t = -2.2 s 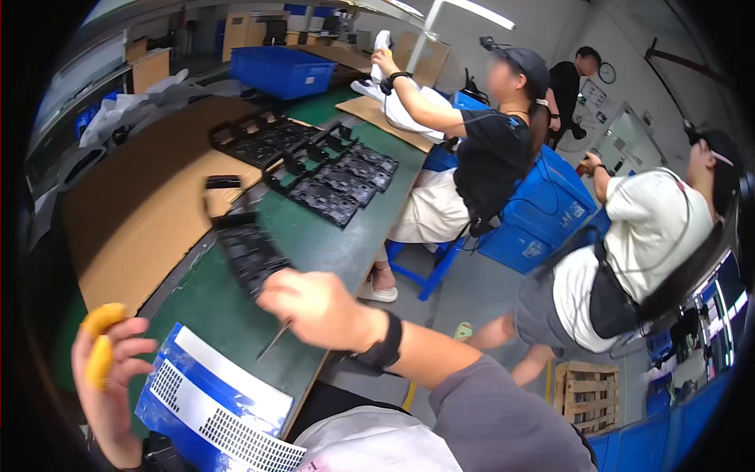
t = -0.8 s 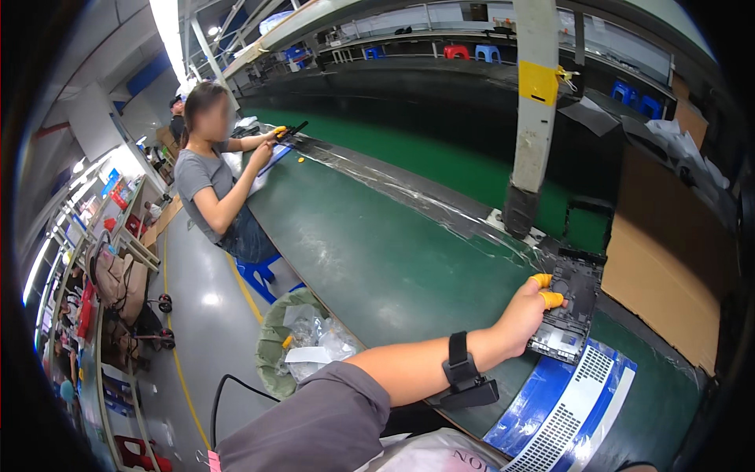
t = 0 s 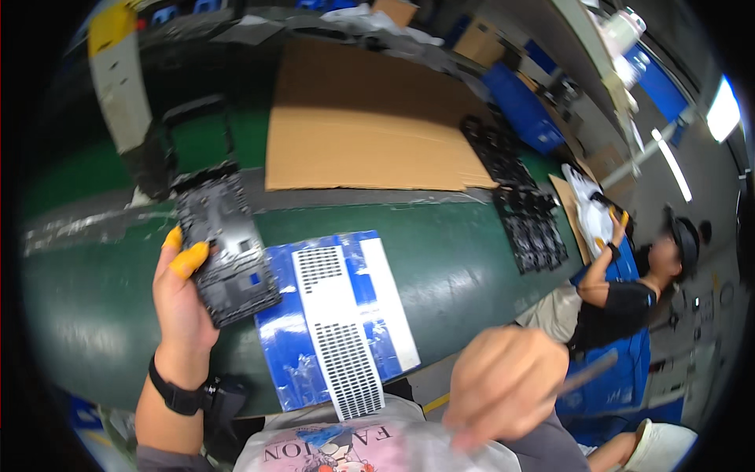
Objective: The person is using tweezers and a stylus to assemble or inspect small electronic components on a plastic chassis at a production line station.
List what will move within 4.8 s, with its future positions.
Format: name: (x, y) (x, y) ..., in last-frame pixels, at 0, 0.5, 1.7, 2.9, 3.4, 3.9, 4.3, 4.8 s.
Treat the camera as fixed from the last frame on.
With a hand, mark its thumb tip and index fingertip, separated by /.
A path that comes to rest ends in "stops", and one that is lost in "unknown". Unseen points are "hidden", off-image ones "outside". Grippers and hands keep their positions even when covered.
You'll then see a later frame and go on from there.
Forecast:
metal tweezers: (584, 375) hidden (377, 258) (331, 276) (333, 280) (369, 270) (408, 242) (368, 264)
black plastic chassis: (219, 224) (213, 227) (218, 233) (237, 241) (243, 248) (272, 242) (201, 226) (186, 241)
left hand: (199, 247)/(200, 216) (188, 254)/(191, 225) (195, 248)/(200, 229) (223, 255)/(232, 240) (233, 264)/(238, 244) (291, 302)/(261, 232) (221, 227)/(213, 203) (177, 233)/(185, 224)
right hand: (502, 424)/(477, 426) outside (344, 260)/(338, 259) (292, 287)/(287, 272) (299, 289)/(291, 271) (346, 268)/(339, 255) (387, 246)/(381, 231) (345, 267)/(345, 261)

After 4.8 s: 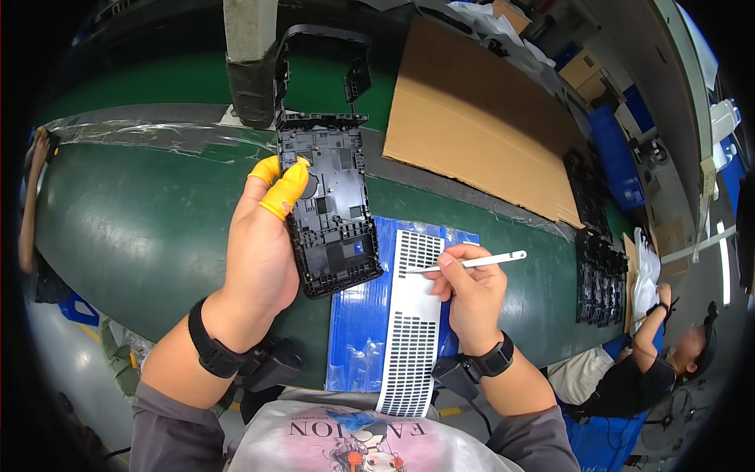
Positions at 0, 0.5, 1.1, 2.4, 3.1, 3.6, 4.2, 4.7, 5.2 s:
metal tweezers: (470, 263) (479, 264) (449, 259) (544, 235) (559, 254) (627, 306) (555, 314) (399, 310) (469, 268)
black plastic chassis: (326, 177) (350, 190) (382, 230) (372, 216) (367, 64) stops
black plastic chassis: (586, 278) (586, 278) (586, 278) (586, 278) (586, 278) (586, 278) (581, 274) (391, 205) (351, 182)
left hand: (298, 165)/(308, 159) (325, 191)/(330, 176) (357, 226)/(365, 215) (375, 228)/(377, 191) (466, 237)/(475, 215) (490, 293)/(501, 275) (420, 234)/(424, 221) (385, 204)/(377, 178) (338, 174)/(339, 152)
right hand: (447, 258)/(447, 253) (462, 255)/(461, 248) (427, 253)/(429, 238) (548, 222)/(538, 223) (552, 240)/(553, 235) (633, 301)/(626, 291) (571, 304)/(579, 294) (399, 345)/(405, 298) (450, 263)/(443, 258)

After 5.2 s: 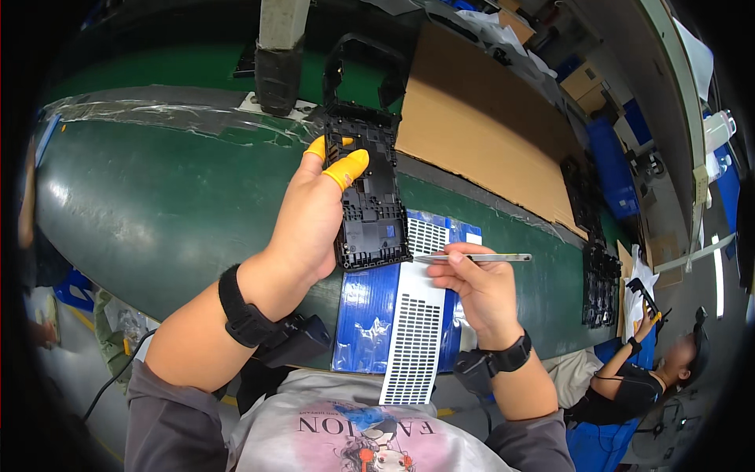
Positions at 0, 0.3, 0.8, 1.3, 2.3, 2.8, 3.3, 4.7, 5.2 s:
metal tweezers: (474, 257) (472, 263) (480, 260) (467, 248) (475, 251) (486, 276) (472, 291) (468, 243) (498, 232)
black plastic chassis: (368, 171) (371, 173) (373, 170) (402, 202) (407, 203) (376, 152) (371, 160) (407, 215) (403, 208)
left hand: (362, 158)/(363, 140) (370, 162)/(368, 144) (368, 162)/(369, 145) (386, 185)/(402, 175) (408, 233)/(408, 174) (382, 199)/(366, 123) (358, 153)/(364, 136) (384, 191)/(408, 190) (397, 209)/(404, 185)
right hand: (457, 252)/(450, 248) (453, 256)/(446, 250) (466, 255)/(460, 246) (441, 252)/(443, 233) (444, 254)/(448, 233) (461, 276)/(459, 263) (444, 292)/(444, 281) (447, 243)/(448, 223) (491, 228)/(489, 208)

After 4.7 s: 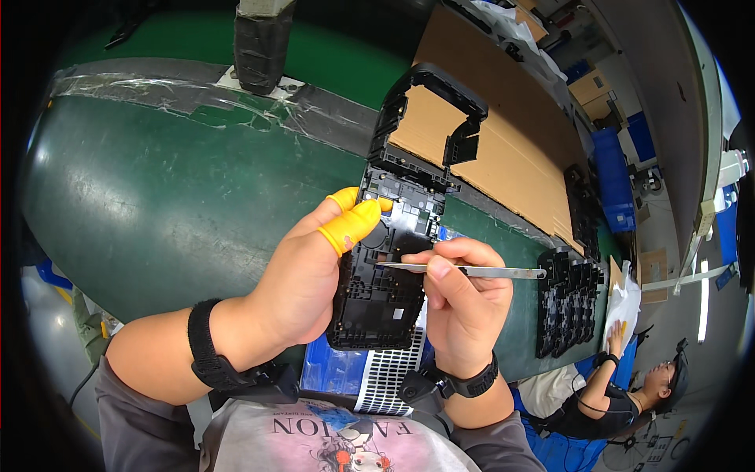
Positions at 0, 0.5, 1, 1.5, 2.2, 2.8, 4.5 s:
metal tweezers: (465, 270) (501, 258) (566, 361) (567, 392) (499, 268) (487, 270) (460, 300)
black plastic chassis: (395, 224) (392, 211) (372, 63) (322, 41) stops
black plastic chassis: (547, 306) (547, 306) (547, 306) (544, 297) (420, 160) (384, 205) (396, 238)
left hand: (368, 200)/(399, 198) (384, 219)/(396, 188) (405, 81)/(398, 43) (544, 305)/(530, 294) (409, 140)/(422, 130) (365, 196)/(372, 157) (385, 233)/(392, 191)
right hand: (441, 268)/(444, 243) (494, 252)/(494, 228) (564, 356)/(566, 340) (572, 394)/(567, 377) (471, 260)/(467, 256) (466, 263)/(469, 254) (434, 300)/(443, 282)

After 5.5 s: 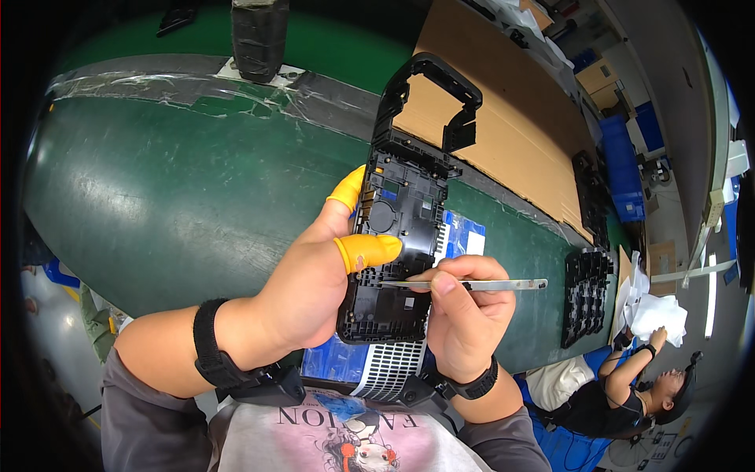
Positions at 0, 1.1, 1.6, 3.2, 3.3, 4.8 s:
metal tweezers: (466, 284) (483, 252) (480, 249) (470, 262) (475, 259) hidden
black plastic chassis: (399, 218) (358, 147) (353, 152) (399, 222) (400, 221) (190, 9)
left hand: (396, 248)/(399, 170) (364, 205)/(347, 103) (326, 132)/(340, 111) (373, 207)/(391, 187) (376, 211)/(392, 188) (556, 318)/(557, 310)
right hand: (438, 283)/(448, 266) (460, 244)/(460, 235) (456, 242)/(457, 234) (443, 257)/(451, 238) (455, 254)/(461, 236) unknown

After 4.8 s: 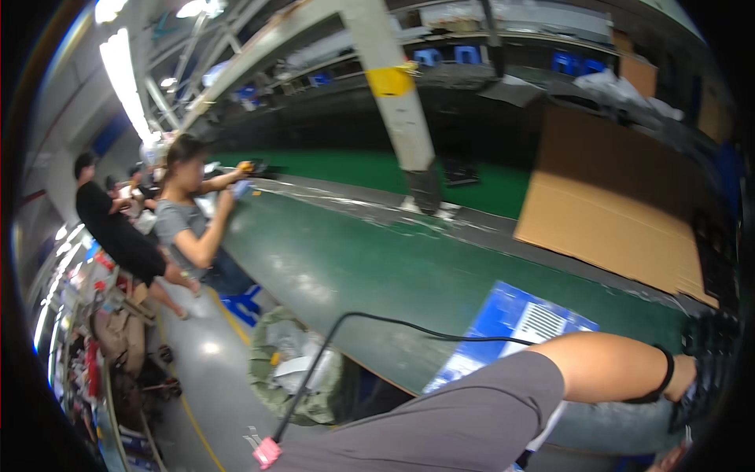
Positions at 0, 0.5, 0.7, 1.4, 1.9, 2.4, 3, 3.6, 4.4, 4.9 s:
metal tweezers: hidden hidden hidden (579, 352) (546, 318) (550, 313) (569, 316) (537, 329) (532, 328) (568, 304)
black plastic chassis: (701, 375) (694, 355) (670, 342) (480, 270) (443, 227) (433, 227) (485, 218) (497, 281) (496, 284) (468, 238)
left hand: (674, 406)/(677, 398) (666, 383)/(683, 367) (678, 340)/(682, 322) (461, 262)/(473, 254) (427, 235)/(437, 222) (411, 231)/(424, 221) (468, 215)/(477, 204) (477, 268)/(498, 269) (480, 278)/(497, 271) (457, 285)/(466, 223)

